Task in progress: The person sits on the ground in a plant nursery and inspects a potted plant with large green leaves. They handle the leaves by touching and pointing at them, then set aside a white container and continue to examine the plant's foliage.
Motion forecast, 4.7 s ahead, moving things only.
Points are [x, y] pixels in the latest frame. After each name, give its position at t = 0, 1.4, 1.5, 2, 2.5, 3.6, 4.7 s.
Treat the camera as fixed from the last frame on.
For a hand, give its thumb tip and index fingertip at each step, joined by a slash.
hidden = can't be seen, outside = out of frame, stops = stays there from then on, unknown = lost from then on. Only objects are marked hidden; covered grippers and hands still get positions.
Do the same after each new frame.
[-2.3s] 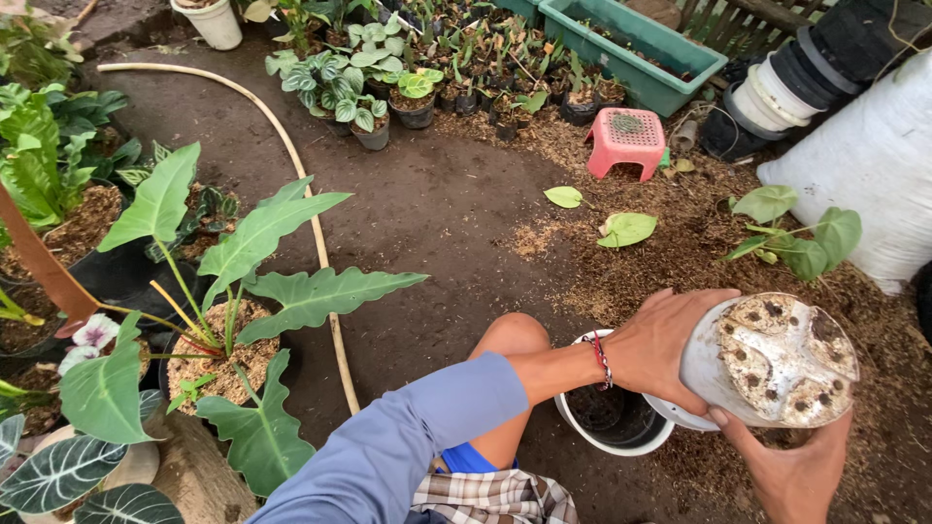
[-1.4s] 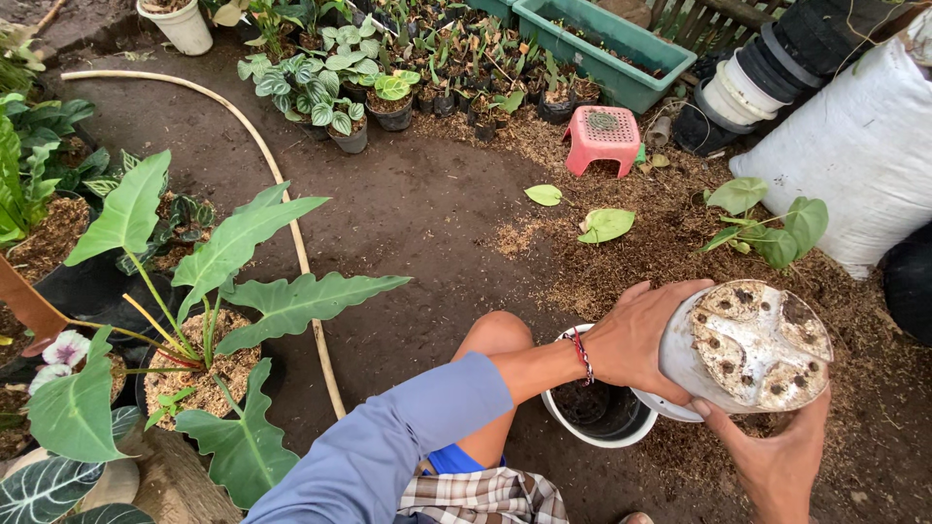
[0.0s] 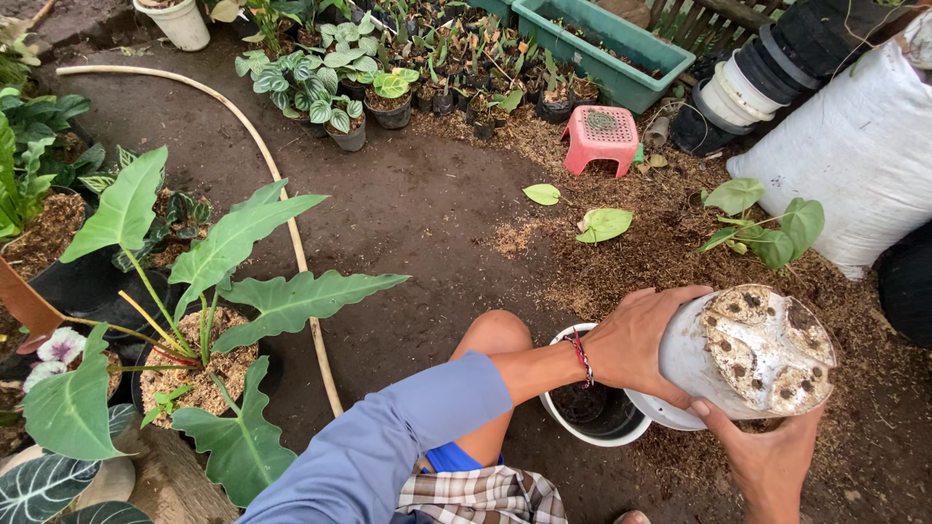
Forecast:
small white plastic pot: [734, 355] [738, 383] [756, 388] [785, 388] [761, 363] [759, 354] [755, 358]
left hand: [687, 410]/[706, 287] [679, 310]/[687, 308] [676, 310]/[678, 295] [688, 329]/[706, 298] [674, 321]/[689, 306] [685, 324]/[685, 303] [674, 338]/[678, 312]
right hand: [694, 405]/[796, 370] [745, 411]/[851, 393] [784, 426]/[865, 401] [882, 441]/[813, 394] [854, 417]/[792, 374] [826, 411]/[796, 380] [823, 413]/[793, 383]

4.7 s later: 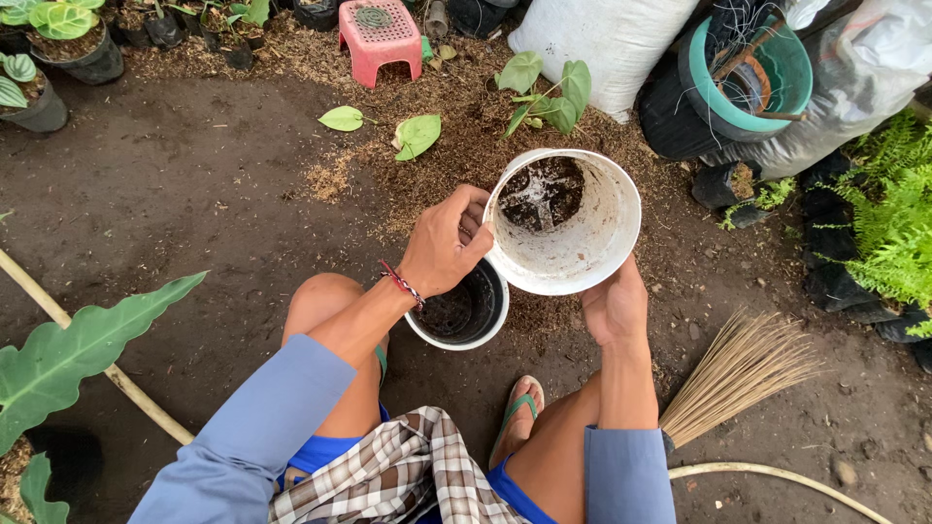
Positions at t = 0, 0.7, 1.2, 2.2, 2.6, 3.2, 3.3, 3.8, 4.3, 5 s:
small white plastic pot: [561, 220] [559, 223] [560, 223] [558, 223] [538, 222] [535, 234] [534, 234] [535, 236] [533, 236] [540, 243]
left hand: [490, 232]/[486, 205] [489, 236]/[486, 209] [490, 240]/[486, 211] [490, 236]/[487, 211] [481, 229]/[471, 212] [478, 235]/[471, 212] [477, 234]/[472, 210] [477, 237]/[474, 209] [477, 236]/[472, 211] [484, 244]/[476, 224]
right hand: [621, 243]/[597, 228] [620, 246]/[597, 231] [622, 244]/[599, 229] [623, 243]/[598, 229] [619, 241]/[588, 231] [606, 244]/[589, 232] [606, 244]/[588, 233] [605, 245]/[590, 236] [597, 243]/[586, 232] [606, 250]/[596, 238]

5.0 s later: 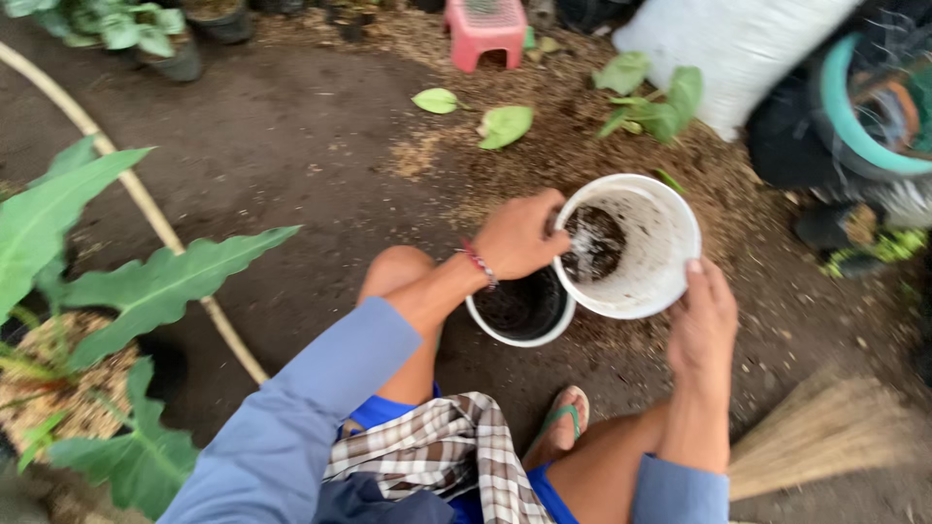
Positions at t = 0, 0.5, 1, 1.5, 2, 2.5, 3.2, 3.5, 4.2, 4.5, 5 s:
small white plastic pot: [623, 246] [612, 248] [597, 263] [518, 297] [524, 291] [522, 288] [380, 106] [327, 94] stops
large white pot with black interior: [520, 301] [520, 301] [520, 301] [520, 301] [522, 293] [520, 291] [378, 106] [329, 103] [338, 110] stops
left hand: [565, 238]/[560, 217] [561, 239]/[552, 215] [561, 247]/[556, 221] [472, 295]/[453, 282] [481, 310]/[464, 318] [479, 307]/[477, 328] [378, 142]/[389, 151] [332, 130]/[340, 139] [285, 262]/[290, 257] [306, 372]/[317, 376] [143, 431]/[168, 445]
right hand: [695, 265]/[684, 251] [671, 279]/[667, 257] [639, 291]/[652, 276] [584, 326]/[594, 288] [572, 321]/[580, 283] [571, 323]/[580, 283] [624, 395]/[636, 347] [640, 414]/[658, 375] [600, 376]/[601, 330] [586, 357]/[592, 316] [573, 351]/[581, 315]

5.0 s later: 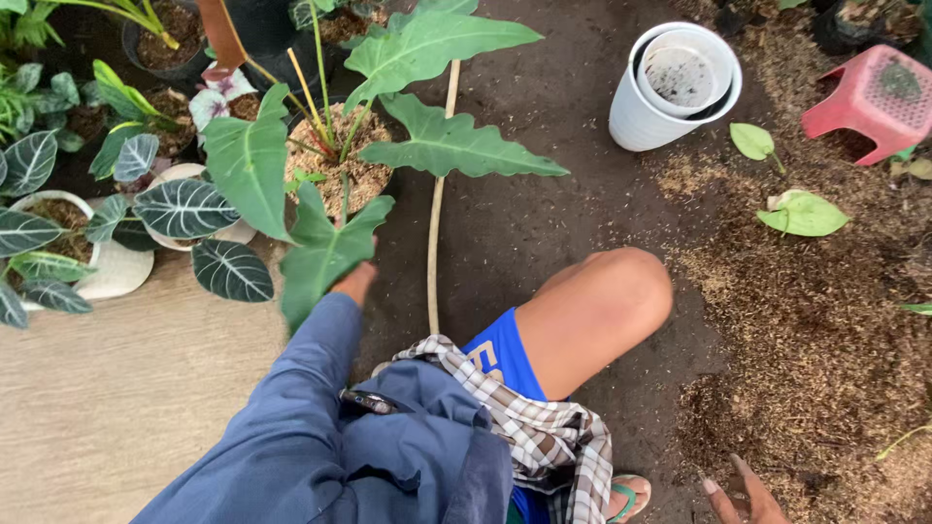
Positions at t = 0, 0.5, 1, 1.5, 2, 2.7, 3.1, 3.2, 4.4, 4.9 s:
large-leaved green plant in black pot: [338, 153] [352, 159] [545, 171] [811, 327] [827, 408] [827, 408] [806, 393] [797, 375] [821, 389] [821, 389]
small green weed sprig: [303, 180] [319, 184] [499, 156] [785, 284] [800, 372] [800, 372] [774, 359] [774, 364] [777, 408] [777, 408]
left hand: [366, 214]/[367, 235] [384, 206]/[373, 193] [480, 202]/[499, 201] [698, 308]/[706, 309] [716, 353]/[736, 352] [782, 304]/[767, 298] [745, 318]/[730, 325] [721, 319]/[712, 329] [804, 361]/[809, 348] [809, 372]/[840, 348]
right hand: [706, 476]/[740, 454] [710, 483]/[742, 456] [755, 521]/[796, 491] outside outside outside outside outside [787, 495]/[816, 486] [735, 427]/[736, 421]

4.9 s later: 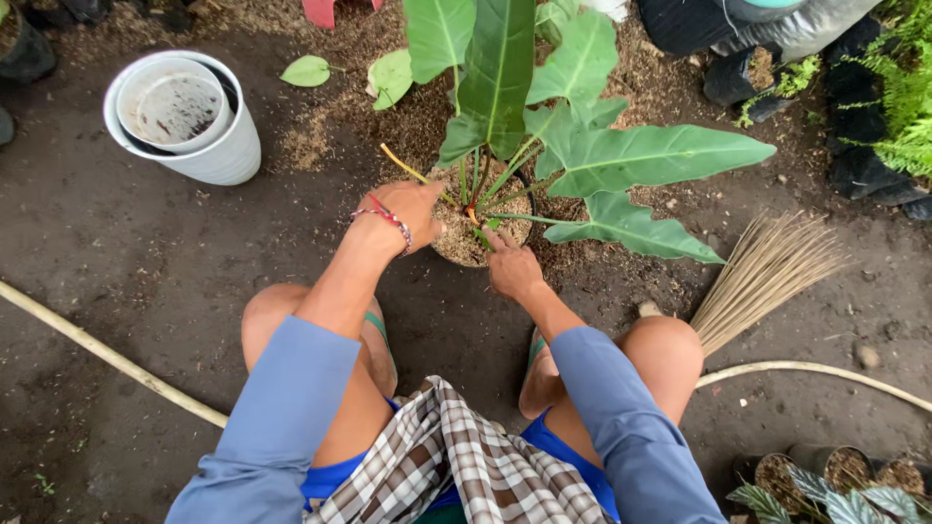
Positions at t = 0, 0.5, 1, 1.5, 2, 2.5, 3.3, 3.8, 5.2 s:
small green weed sprig: [486, 231] [488, 227] [490, 222] [492, 215] [496, 206] [495, 208] [523, 254] hidden hidden
left hand: [439, 227]/[433, 190] [454, 224]/[449, 186] [458, 225]/[454, 183] [470, 221]/[480, 184] [500, 177]/[500, 172] [489, 179]/[499, 158] [476, 182]/[490, 164] [481, 178]/[485, 157] [502, 201]/[507, 172]
right hand: [495, 267]/[494, 260] [498, 257]/[502, 255] [511, 247]/[525, 233] [509, 231]/[503, 217] [506, 233]/[500, 220] [511, 234]/[506, 220] [531, 271]/[531, 265] [585, 238]/[614, 227] [590, 174]/[583, 172]

